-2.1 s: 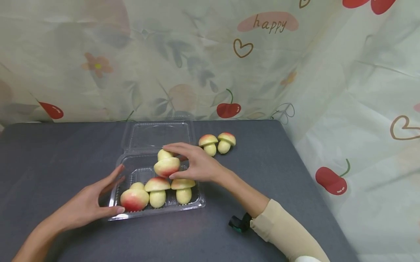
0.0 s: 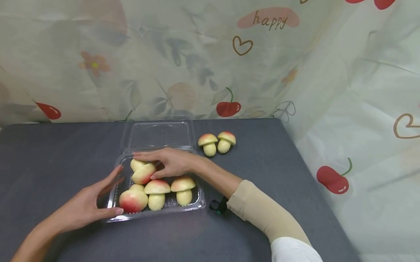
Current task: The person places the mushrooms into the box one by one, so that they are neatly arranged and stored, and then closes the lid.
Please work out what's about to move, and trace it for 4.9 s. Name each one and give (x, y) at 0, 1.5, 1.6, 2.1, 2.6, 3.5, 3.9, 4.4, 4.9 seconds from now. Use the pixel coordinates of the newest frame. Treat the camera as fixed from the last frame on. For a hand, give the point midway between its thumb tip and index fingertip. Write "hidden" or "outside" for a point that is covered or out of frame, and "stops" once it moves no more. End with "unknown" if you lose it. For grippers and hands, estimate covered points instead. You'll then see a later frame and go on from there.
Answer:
right hand: (144, 166) (159, 160) (160, 159) (177, 149) (197, 142) (215, 138) (221, 135) (223, 136) (221, 140)

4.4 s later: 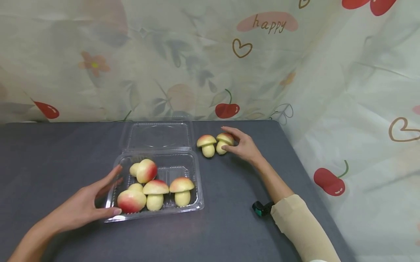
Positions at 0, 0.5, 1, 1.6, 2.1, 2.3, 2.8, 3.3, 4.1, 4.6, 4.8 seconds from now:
yellow toy mushroom with red cap: (224, 143) (224, 143) (223, 141) (226, 140) (229, 138) (228, 138) (224, 140) (212, 145) (195, 150) (185, 156) (181, 158)
right hand: (222, 137) (220, 141) (218, 140) (222, 138) (224, 137) (224, 137) (220, 140) (211, 144) (193, 150) (185, 156) (181, 158)

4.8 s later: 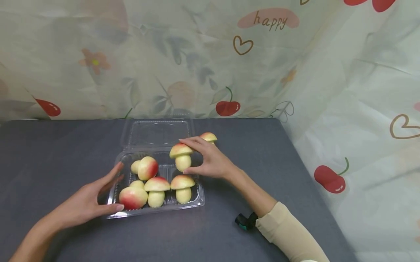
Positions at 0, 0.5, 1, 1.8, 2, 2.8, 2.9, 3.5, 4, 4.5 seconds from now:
yellow toy mushroom with red cap: (182, 156) (173, 161) (168, 163) (169, 168) stops
right hand: (182, 156) (176, 159) (170, 162) (169, 164) (170, 164) (185, 153) (187, 152) (200, 146) (205, 143) (207, 143)

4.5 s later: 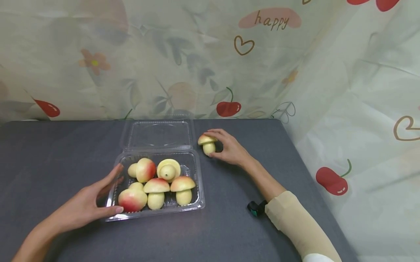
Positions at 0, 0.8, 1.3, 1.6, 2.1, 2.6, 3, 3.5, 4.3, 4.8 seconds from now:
yellow toy mushroom with red cap: (208, 144) (209, 144) (209, 144) (206, 144) (202, 146) (194, 150) (189, 157) (186, 161) (186, 163) (185, 164)
right hand: (207, 144) (207, 144) (207, 144) (205, 145) (201, 147) (195, 151) (189, 157) (186, 161) stops

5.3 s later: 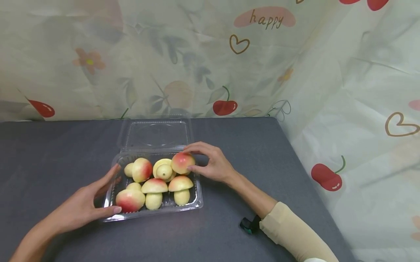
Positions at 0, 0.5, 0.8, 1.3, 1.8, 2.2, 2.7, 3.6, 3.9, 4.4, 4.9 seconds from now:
clear plastic box's hinged lid: (156, 133) (156, 133) (156, 133) (156, 133) (155, 133) (153, 122) (150, 118) (147, 121) (145, 128) (146, 140) (149, 151)
left hand: (126, 182) (126, 181) (124, 178) (123, 177) (124, 177) (124, 177) (124, 178) (124, 177) (124, 177) (124, 177) (114, 173)
right hand: (187, 160) (188, 148) (191, 142) (190, 143) (190, 144) (190, 142) (189, 142) (194, 137) (199, 136) (199, 142) (198, 147)

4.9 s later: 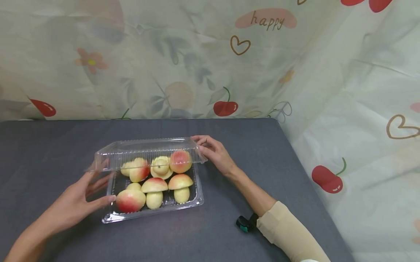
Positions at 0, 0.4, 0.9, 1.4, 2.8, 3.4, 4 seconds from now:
clear plastic box's hinged lid: (149, 151) (150, 159) (151, 169) (154, 177) stops
left hand: (113, 173) (111, 173) (109, 173) (114, 183) (116, 194) stops
right hand: (198, 148) (198, 152) (199, 158) (198, 166) (197, 180) stops

